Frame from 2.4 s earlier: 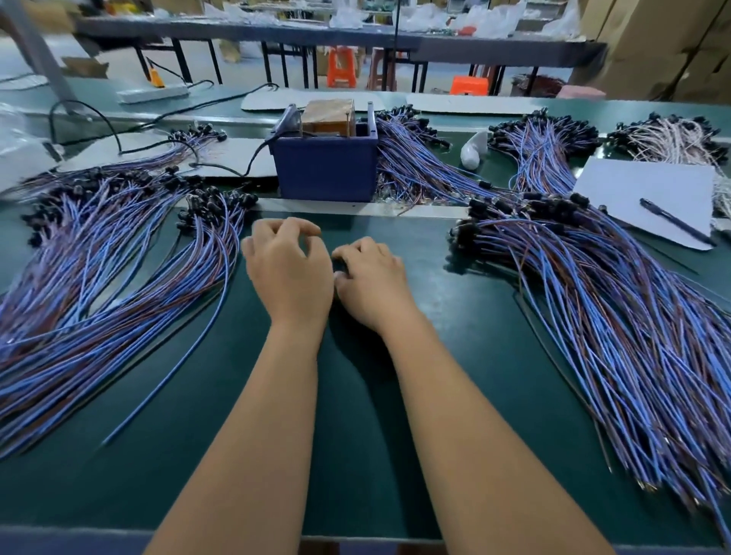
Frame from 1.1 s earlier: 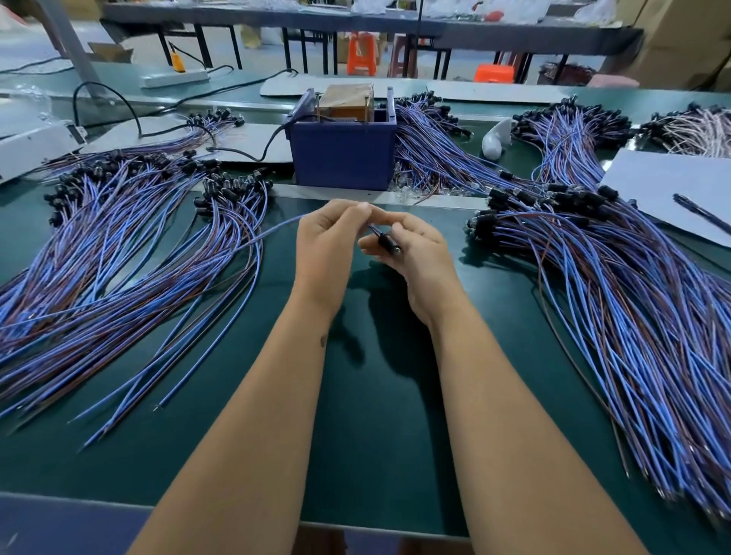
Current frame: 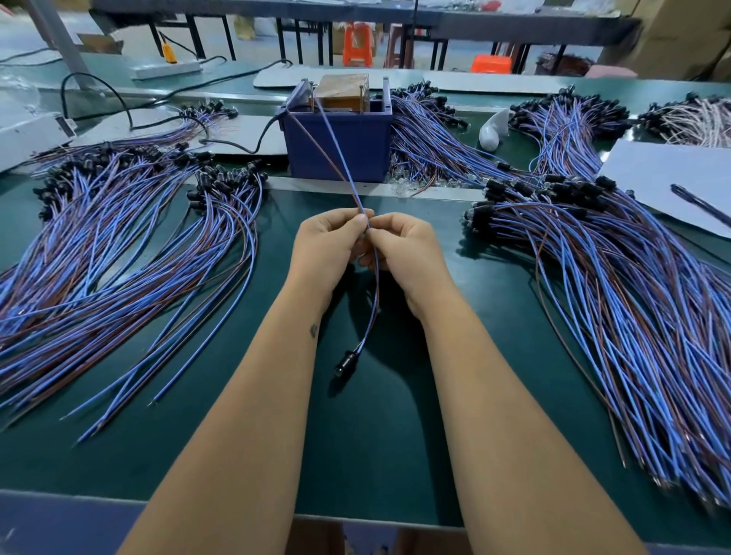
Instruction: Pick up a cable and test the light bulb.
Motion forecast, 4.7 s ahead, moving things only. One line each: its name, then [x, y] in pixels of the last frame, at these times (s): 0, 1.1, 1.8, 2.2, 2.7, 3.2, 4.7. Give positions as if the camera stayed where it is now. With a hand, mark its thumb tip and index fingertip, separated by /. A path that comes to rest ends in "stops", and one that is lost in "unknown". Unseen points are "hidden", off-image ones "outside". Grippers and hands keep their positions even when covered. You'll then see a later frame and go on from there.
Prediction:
blue and brown cable with bulb socket: [367, 223] [393, 241] [394, 242] [395, 240] [394, 241] [395, 240] [378, 246]
left hand: [363, 221]/[376, 220] [305, 213]/[327, 209] [307, 219]/[324, 201] [299, 215]/[317, 198] [296, 213]/[311, 198] [300, 213]/[316, 201] [392, 231]/[394, 262]
right hand: [367, 234]/[359, 235] [404, 216]/[394, 214] [401, 218]/[389, 209] [400, 219]/[389, 210] [401, 218]/[390, 209] [401, 220]/[389, 210] [435, 213]/[423, 196]

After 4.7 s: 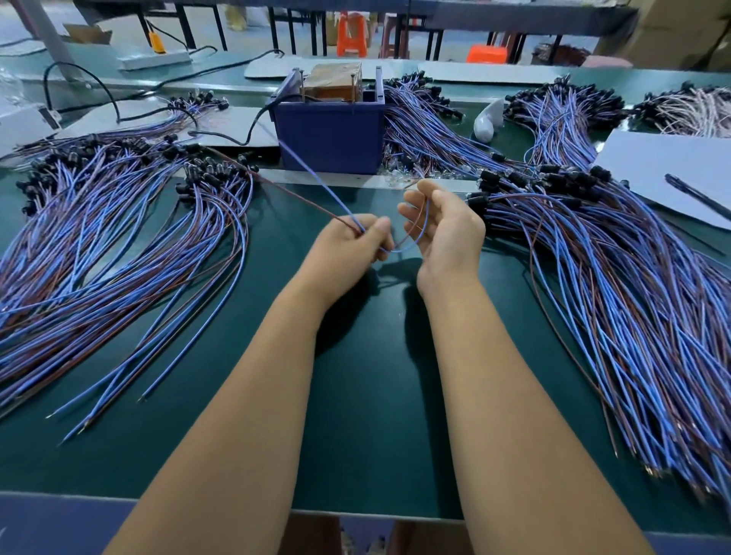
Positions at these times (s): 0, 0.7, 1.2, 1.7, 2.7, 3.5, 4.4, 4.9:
blue and brown cable with bulb socket: [371, 238] [441, 272] [579, 276] hidden hidden hidden hidden hidden
blue and brown cable with bulb socket: hidden hidden hidden hidden [221, 270] [274, 226] [270, 238] [304, 203]
left hand: [385, 223]/[387, 254] [424, 273]/[452, 276] [558, 298]/[596, 255] [366, 230]/[384, 218] [218, 226]/[208, 187] [325, 228]/[348, 219] [326, 233]/[340, 229] [349, 241]/[362, 245]
right hand: [428, 204]/[416, 187] [440, 216]/[435, 198] [580, 192]/[557, 176] [424, 208]/[425, 180] [367, 228]/[351, 232] [369, 237]/[363, 225] [364, 243]/[362, 242] [404, 213]/[400, 209]

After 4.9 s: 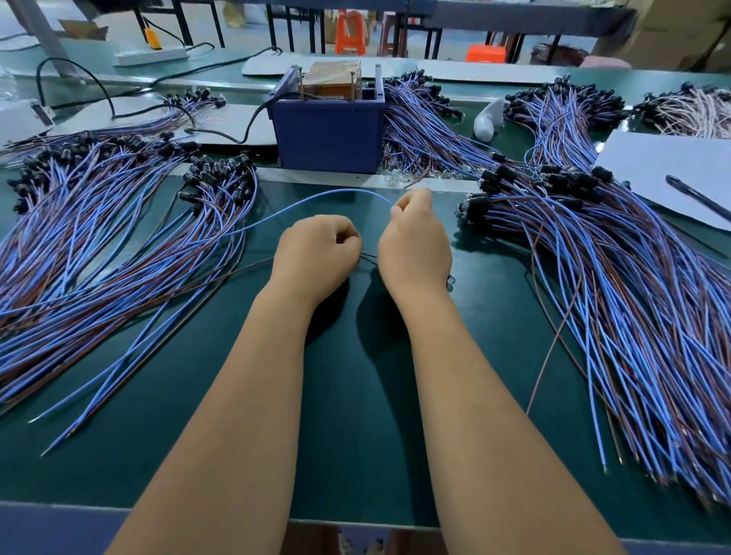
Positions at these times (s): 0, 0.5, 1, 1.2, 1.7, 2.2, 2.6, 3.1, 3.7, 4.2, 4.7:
blue and brown cable with bulb socket: [303, 203] [296, 210] [285, 231] [303, 210] [302, 217] [387, 233] [390, 231] [401, 231] [397, 227] stops
left hand: [348, 241]/[362, 246] [334, 228]/[347, 222] [340, 233]/[354, 237] [347, 217]/[340, 249] [289, 184]/[314, 181] [392, 229]/[398, 258] [356, 214]/[374, 220] [305, 217]/[319, 215] [303, 201]/[318, 202] [280, 201]/[302, 194] [273, 195]/[293, 185]
right hand: [404, 213]/[400, 209] [377, 243]/[374, 236] [391, 243]/[383, 223] [388, 223]/[385, 200] [335, 256]/[330, 254] [372, 207]/[360, 222] [391, 203]/[373, 210] [405, 214]/[383, 204] [402, 209]/[385, 191] [416, 198]/[401, 183] [408, 196]/[398, 181]

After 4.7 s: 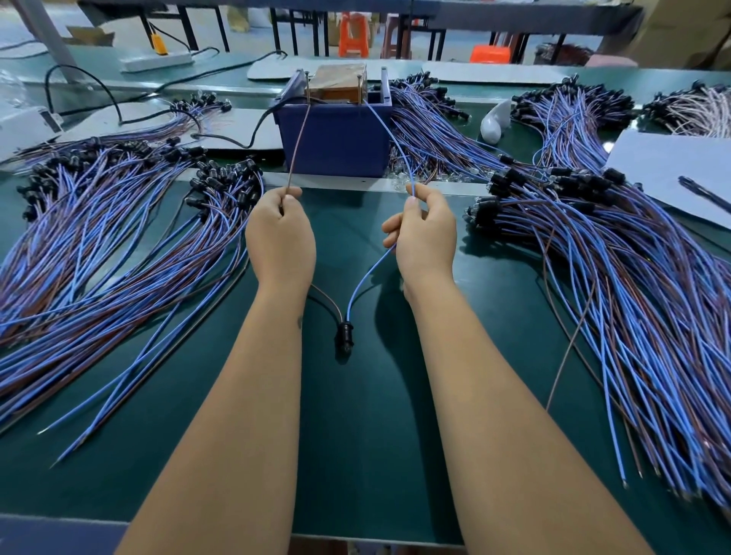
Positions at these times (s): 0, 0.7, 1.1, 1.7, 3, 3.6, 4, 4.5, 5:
blue and brown cable with bulb socket: [404, 227] [398, 226] [396, 226] [399, 227] [323, 189] [381, 237] [460, 276] [576, 311] hidden
large bundle of blue and brown cables: [637, 287] [637, 287] [637, 287] [637, 287] [637, 287] [637, 287] [637, 287] [637, 287] [665, 301]
left hand: [280, 202]/[300, 190] [283, 208]/[304, 196] [282, 208]/[303, 197] [282, 209]/[303, 195] [272, 174]/[298, 180] [380, 225]/[394, 248] [453, 278]/[484, 260] [421, 261]/[444, 263] [412, 257]/[434, 258]
right hand: [417, 201]/[406, 186] [404, 204]/[399, 183] [403, 205]/[398, 184] [409, 204]/[406, 186] [353, 209]/[352, 227] [416, 200]/[411, 181] [480, 193]/[458, 179] [538, 215]/[533, 201] [527, 218]/[521, 192]

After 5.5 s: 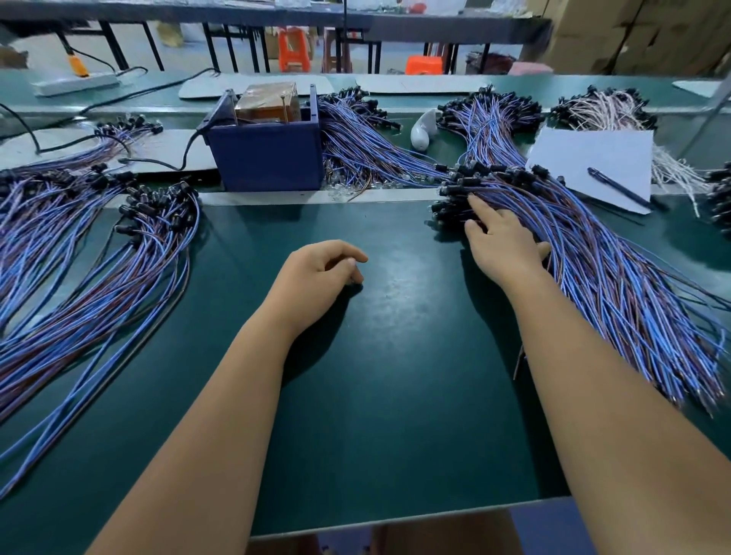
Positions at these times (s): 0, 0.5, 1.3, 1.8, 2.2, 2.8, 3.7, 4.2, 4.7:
blue and brown cable with bulb socket: hidden hidden [155, 308] [183, 267] [248, 233] [313, 232] [321, 238] stops
large bundle of blue and brown cables: [585, 269] [560, 264] stops
left hand: [346, 261]/[366, 262] [341, 258]/[359, 263] [230, 255]/[204, 236] [259, 212]/[269, 200] [318, 226]/[331, 273] [279, 224]/[299, 229] [256, 225]/[276, 227] [236, 229]/[258, 219] [216, 219]/[236, 209]
right hand: [471, 221]/[473, 196] [354, 223]/[359, 197] [313, 240]/[298, 245] [307, 219]/[285, 227] [318, 212]/[290, 228] [309, 229]/[301, 229] [321, 223]/[316, 228] [319, 228]/[309, 235] [318, 228]/[309, 238]

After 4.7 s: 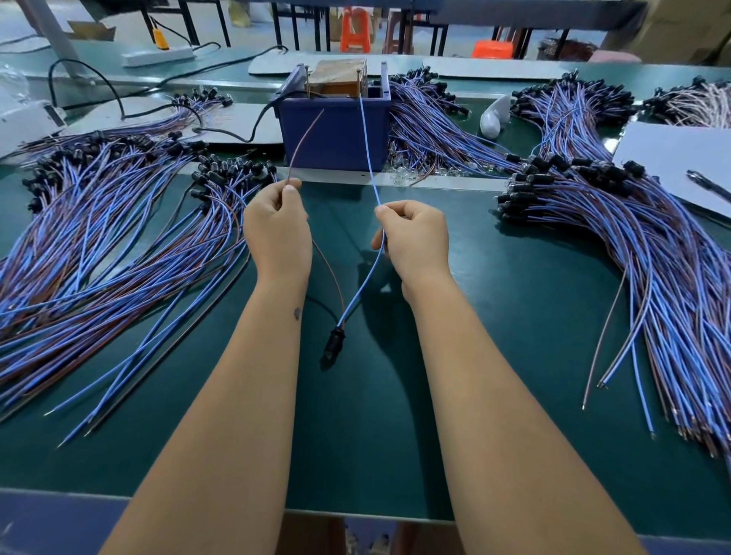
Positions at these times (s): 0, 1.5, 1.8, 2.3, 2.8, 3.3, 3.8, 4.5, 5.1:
blue and brown cable with bulb socket: [380, 220] [378, 221] [377, 220] [376, 218] [357, 215] [351, 189] [420, 264] [627, 284] [616, 273]
left hand: [283, 192]/[304, 183] [277, 183]/[291, 174] [277, 181]/[290, 172] [278, 180]/[291, 171] [355, 201]/[371, 202] [299, 168]/[324, 188] [421, 257]/[416, 273] [410, 267]/[442, 261] [275, 233]/[266, 204]
right hand: [382, 210]/[372, 219] [378, 210]/[371, 219] [379, 210]/[371, 218] [377, 209]/[369, 218] [357, 211]/[352, 219] [384, 192]/[387, 212] [434, 204]/[419, 186] [576, 236]/[554, 216] [365, 234]/[354, 238]

